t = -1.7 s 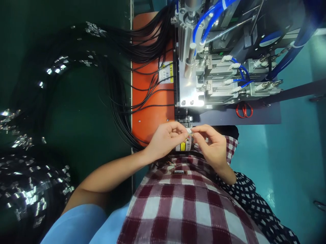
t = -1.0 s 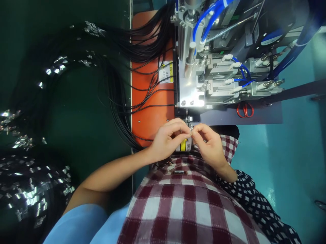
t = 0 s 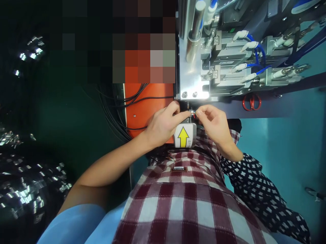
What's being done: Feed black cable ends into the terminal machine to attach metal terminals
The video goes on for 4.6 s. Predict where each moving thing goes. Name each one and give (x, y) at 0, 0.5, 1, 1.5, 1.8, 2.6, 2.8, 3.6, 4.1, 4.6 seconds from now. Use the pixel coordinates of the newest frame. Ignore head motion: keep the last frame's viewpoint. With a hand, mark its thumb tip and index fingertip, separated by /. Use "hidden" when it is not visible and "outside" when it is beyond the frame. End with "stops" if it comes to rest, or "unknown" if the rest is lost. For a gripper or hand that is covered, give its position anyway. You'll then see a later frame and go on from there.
right hand: (196, 111)/(197, 115) (196, 111)/(197, 116) (196, 111)/(197, 116) (198, 110)/(196, 113) (198, 110)/(197, 113) (198, 111)/(197, 115) (199, 111)/(197, 115) (197, 111)/(196, 116) (191, 111)/(191, 110) (195, 110)/(194, 113)

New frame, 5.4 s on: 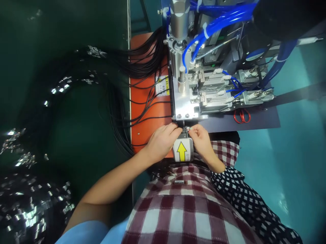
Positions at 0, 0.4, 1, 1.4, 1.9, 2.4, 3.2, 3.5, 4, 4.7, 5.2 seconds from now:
black cable: (141, 145) (141, 144) (141, 145) (142, 145) (141, 145) (140, 144) (140, 144) (141, 146) (148, 144) (136, 140) (136, 140)
left hand: (177, 133)/(181, 131) (177, 133)/(181, 131) (177, 132)/(179, 132) (176, 132)/(180, 131) (177, 132)/(181, 131) (176, 132)/(180, 131) (176, 131)/(181, 130) (178, 133)/(180, 129) (183, 136)/(188, 130) (165, 146)/(162, 131) (162, 140)/(162, 126)
right hand: (190, 126)/(193, 131) (191, 132)/(190, 136) (192, 128)/(192, 131) (192, 128)/(192, 131) (191, 127)/(192, 131) (194, 126)/(194, 128) (190, 126)/(192, 130) (190, 126)/(192, 131) (193, 125)/(192, 130) (191, 125)/(192, 130) (211, 128)/(205, 130)

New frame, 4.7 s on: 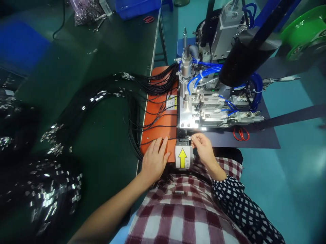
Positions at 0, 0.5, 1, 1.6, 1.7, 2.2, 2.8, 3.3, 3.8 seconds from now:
black cable: hidden hidden (144, 161) (158, 149) (161, 152) (149, 151) stops
left hand: (168, 151)/(167, 138) (166, 145)/(167, 133) (153, 147)/(156, 148) (141, 145)/(146, 144) (150, 150)/(154, 148) (189, 158)/(187, 160) (189, 152)/(190, 154) (188, 152)/(188, 155) (189, 148)/(186, 151)
right hand: (191, 135)/(192, 139) (209, 140)/(204, 142) (220, 143)/(216, 145) (195, 159)/(194, 149) (192, 158)/(192, 154) (198, 152)/(196, 154) (193, 150)/(193, 154) (195, 153)/(192, 152) (191, 160)/(185, 155)

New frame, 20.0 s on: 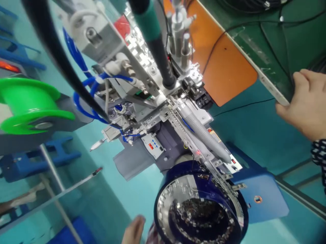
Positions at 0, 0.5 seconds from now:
right hand: (274, 96)/(301, 70) (278, 101)/(284, 97)

